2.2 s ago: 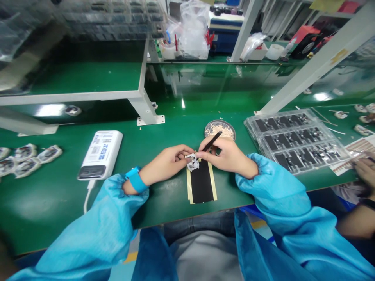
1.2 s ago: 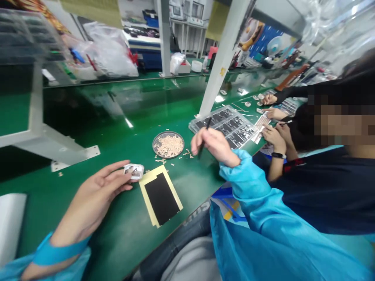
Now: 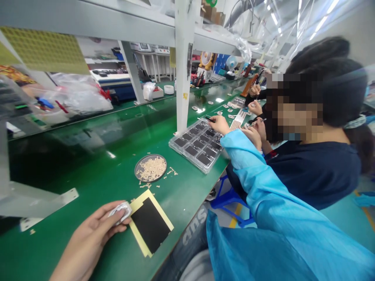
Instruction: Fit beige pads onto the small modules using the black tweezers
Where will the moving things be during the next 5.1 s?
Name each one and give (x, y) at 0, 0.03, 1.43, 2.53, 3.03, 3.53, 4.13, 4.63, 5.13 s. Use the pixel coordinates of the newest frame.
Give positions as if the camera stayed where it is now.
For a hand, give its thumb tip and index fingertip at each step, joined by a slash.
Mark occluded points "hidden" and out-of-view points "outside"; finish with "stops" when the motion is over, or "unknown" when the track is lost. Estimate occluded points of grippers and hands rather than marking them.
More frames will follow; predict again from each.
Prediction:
black tweezers: (210, 119) (210, 119) (139, 173) (137, 184) (137, 183) (138, 187) (135, 187) (135, 186) (137, 193)
small white module housing: (121, 212) (121, 213) (124, 209) (120, 203) (120, 203) (120, 204) (123, 203) (123, 203) (121, 207)
small dark circuit board: hidden hidden (122, 187) (121, 204) (121, 203) (120, 205) (123, 204) (123, 203) (121, 207)
left hand: (130, 207)/(127, 202) (130, 207)/(127, 202) (114, 204)/(127, 199) (126, 209)/(118, 194) (125, 208)/(117, 194) (125, 209)/(120, 195) (126, 206)/(123, 201) stops
right hand: (209, 124)/(208, 122) (208, 124)/(207, 122) (124, 188)/(131, 186) (122, 201)/(136, 202) (123, 199)/(136, 201) (123, 207)/(128, 193) (115, 213)/(128, 201) (120, 209)/(123, 195) (126, 205)/(123, 200)

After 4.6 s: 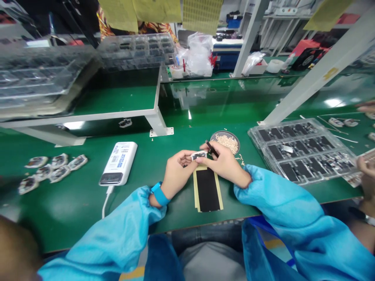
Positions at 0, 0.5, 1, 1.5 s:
black tweezers: (212, 150) (213, 157) (211, 158) (215, 152)
right hand: (197, 160)/(200, 150) (203, 160)/(202, 155) (204, 161)/(200, 157) (208, 153)/(208, 151)

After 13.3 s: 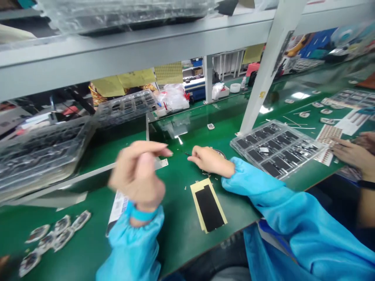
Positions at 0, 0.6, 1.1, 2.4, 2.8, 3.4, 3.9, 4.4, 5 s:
black tweezers: (190, 155) (197, 158) (204, 160) (208, 169) (207, 171) (207, 169) (207, 173) (210, 171) (210, 166)
small white module housing: (211, 126) (208, 127) (181, 146) (195, 190) (195, 190) (196, 190) (196, 190) (193, 185) (190, 182)
left hand: (167, 146)/(177, 145) (209, 131)/(210, 124) (187, 148)/(181, 144) (197, 186)/(197, 181) (198, 186)/(197, 182) (197, 187)/(198, 183) (197, 186)/(198, 182) (195, 181)/(195, 176) (189, 177)/(191, 172)
right hand: (190, 158)/(195, 158) (209, 148)/(208, 144) (200, 167)/(200, 166) (202, 179)/(201, 177) (202, 180)/(203, 177) (201, 179)/(200, 177) (202, 182)/(199, 180) (204, 182)/(201, 177) (204, 177)/(203, 175)

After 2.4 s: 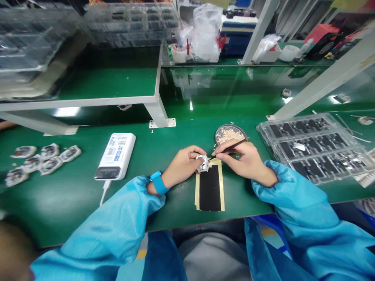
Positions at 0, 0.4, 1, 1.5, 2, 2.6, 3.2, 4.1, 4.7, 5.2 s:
black tweezers: (231, 147) (224, 148) (229, 146) (229, 151) (234, 150) (236, 143) (239, 138) (314, 139) (236, 136) (231, 146)
small white module housing: (202, 163) (203, 163) (203, 164) (203, 164) (203, 158) (200, 154) (203, 155) (205, 156) (204, 160) (202, 160)
small dark circuit board: hidden hidden hidden hidden hidden hidden hidden (303, 144) (224, 134) (210, 151)
left hand: (205, 160)/(206, 155) (206, 161)/(206, 156) (205, 161)/(207, 157) (206, 160)/(207, 156) (206, 155)/(206, 148) (202, 148)/(203, 142) (201, 148)/(206, 144) (212, 155)/(206, 148) (207, 150)/(209, 151) (209, 153)/(206, 155)
right hand: (219, 155)/(217, 152) (216, 156)/(216, 152) (217, 155)/(215, 152) (216, 159)/(215, 155) (219, 160)/(220, 154) (222, 155)/(222, 151) (228, 145)/(227, 141) (303, 146)/(305, 144) (227, 141)/(232, 138) (216, 151)/(216, 148)

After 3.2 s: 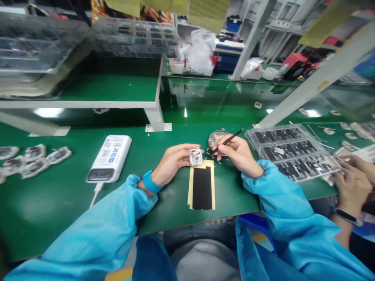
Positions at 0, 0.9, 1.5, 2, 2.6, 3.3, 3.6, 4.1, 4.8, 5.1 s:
black tweezers: (227, 141) (289, 144) (225, 140) (221, 149) (216, 152) (217, 149) stops
small dark circuit board: hidden (281, 149) (215, 138) (203, 153) (196, 158) (198, 154) (198, 154) (201, 156) stops
left hand: (194, 150)/(199, 147) (204, 156)/(198, 151) (200, 152)/(201, 154) (202, 154)/(199, 157) (194, 151)/(198, 146) (199, 160)/(200, 145) (198, 161)/(199, 144) (203, 162)/(201, 146) (205, 159)/(203, 152) (206, 159)/(204, 153)
right hand: (218, 147)/(217, 145) (281, 150)/(283, 148) (217, 144)/(222, 141) (208, 153)/(208, 151) (202, 157)/(203, 159) (203, 153)/(205, 157) (204, 153)/(206, 157) (203, 159)/(206, 150) (201, 160)/(204, 155) (203, 158)/(207, 157)

